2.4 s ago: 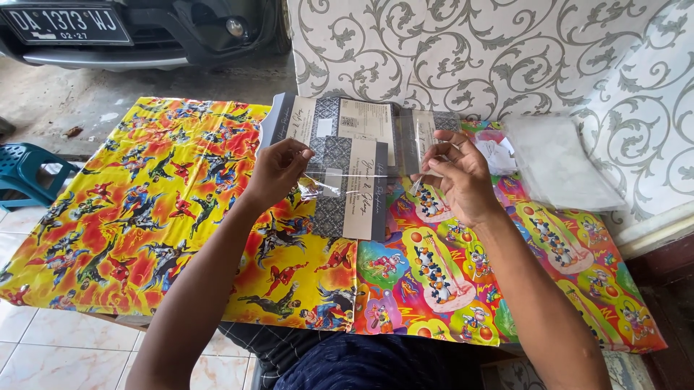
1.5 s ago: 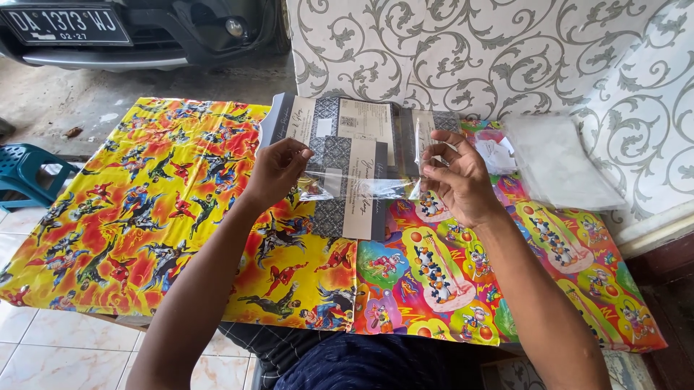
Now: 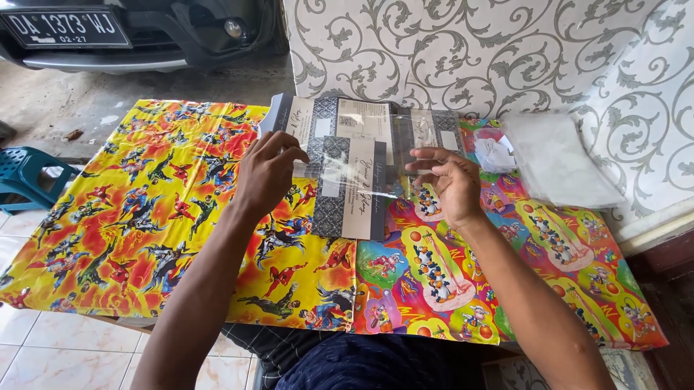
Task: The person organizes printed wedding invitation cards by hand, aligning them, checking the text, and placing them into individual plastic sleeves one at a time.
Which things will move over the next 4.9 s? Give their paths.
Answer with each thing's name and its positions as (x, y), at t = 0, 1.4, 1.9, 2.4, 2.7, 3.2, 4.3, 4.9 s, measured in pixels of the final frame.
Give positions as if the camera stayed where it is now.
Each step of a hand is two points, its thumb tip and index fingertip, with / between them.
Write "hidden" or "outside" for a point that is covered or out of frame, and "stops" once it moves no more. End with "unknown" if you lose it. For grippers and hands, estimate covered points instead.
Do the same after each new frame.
clear plastic sleeve: (356, 169) (359, 196) (353, 201) (354, 201) (349, 197) (343, 194) (339, 192) (335, 193)
left hand: (288, 158)/(307, 159) (384, 136)/(372, 124) (383, 148)/(383, 145) (369, 150)/(382, 151) (371, 142)/(371, 139) (356, 144)/(366, 135) (356, 151)/(366, 133) (351, 142)/(364, 129)
right hand: (435, 167)/(415, 154) (397, 175)/(404, 161) (399, 174)/(402, 166) (399, 171)/(395, 164) (388, 180)/(382, 161) (387, 184)/(380, 166) (375, 197)/(379, 172) (379, 190)/(379, 172)

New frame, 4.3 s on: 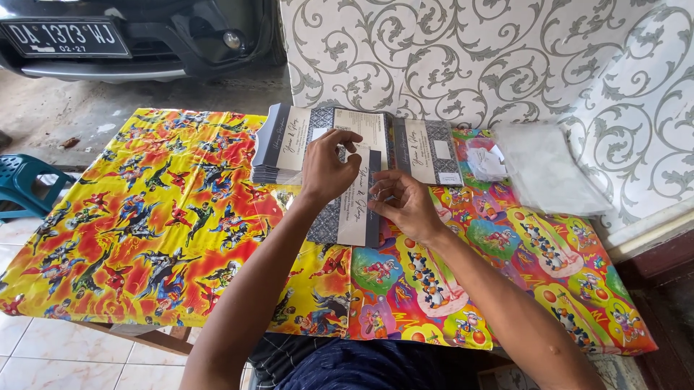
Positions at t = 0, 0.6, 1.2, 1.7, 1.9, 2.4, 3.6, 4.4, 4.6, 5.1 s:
clear plastic sleeve: (334, 199) (330, 200) (330, 201) (329, 202) (330, 202) (340, 207) (337, 208) (316, 208) (319, 212) (320, 213)
folded navy and cream wedding invitation: (345, 198) (345, 198) (345, 198) (345, 198) (345, 198) (345, 198) (345, 198) (378, 181) (420, 144) (437, 141)
left hand: (351, 159)/(361, 141) (346, 151)/(358, 137) (337, 151)/(359, 138) (335, 151)/(355, 137) (334, 151)/(356, 138) (346, 161)/(368, 147) (345, 162)/(367, 153) (329, 152)/(351, 143) (332, 154)/(353, 144) (336, 158)/(358, 147)
right hand: (369, 204)/(373, 179) (374, 197)/(373, 180) (370, 206)/(374, 180) (369, 205)/(372, 182) (370, 204)/(373, 182) (371, 196)/(374, 171) (373, 197)/(377, 166) (405, 179)/(408, 178) (427, 151)/(442, 143) (471, 131)/(473, 129)

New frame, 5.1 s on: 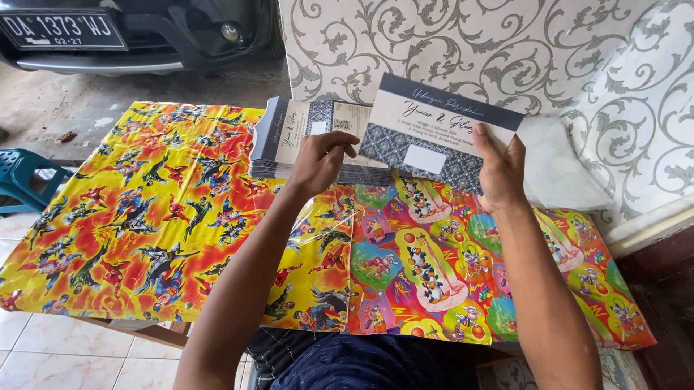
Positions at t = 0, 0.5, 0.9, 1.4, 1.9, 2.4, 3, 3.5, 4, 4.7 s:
clear plastic sleeve: (320, 207) (321, 211) (320, 212) (317, 209) (317, 208) (316, 206) (310, 205) (309, 205) (304, 192) (308, 176)
folded navy and cream wedding invitation: (438, 134) (423, 154) (418, 163) (418, 168) (419, 168) (416, 172) (411, 180) (410, 182) (412, 179) (422, 165)
left hand: (336, 151)/(358, 140) (341, 156)/(360, 149) (342, 157)/(351, 161) (344, 156)/(362, 146) (347, 157)/(362, 133) (352, 166)/(369, 139) (352, 148)/(372, 151) (355, 148)/(369, 159) (363, 135)/(359, 131) (373, 216)/(364, 125)
right hand: (474, 125)/(475, 123) (458, 144)/(457, 136) (448, 146)/(447, 132) (445, 151)/(444, 134) (445, 148)/(444, 130) (442, 152)/(441, 134) (443, 160)/(439, 150) (439, 161)/(436, 151) (441, 158)/(439, 151) (452, 143)/(453, 135)

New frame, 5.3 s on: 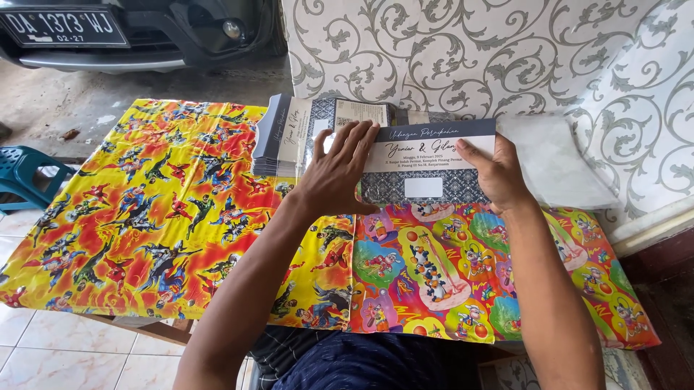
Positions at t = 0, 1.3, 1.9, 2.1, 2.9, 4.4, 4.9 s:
right hand: (456, 141)/(457, 127) (445, 145)/(448, 130) (447, 146)/(462, 114) (447, 147)/(461, 115) (450, 145)/(466, 114) (457, 140)/(473, 113) (456, 138)/(472, 110)

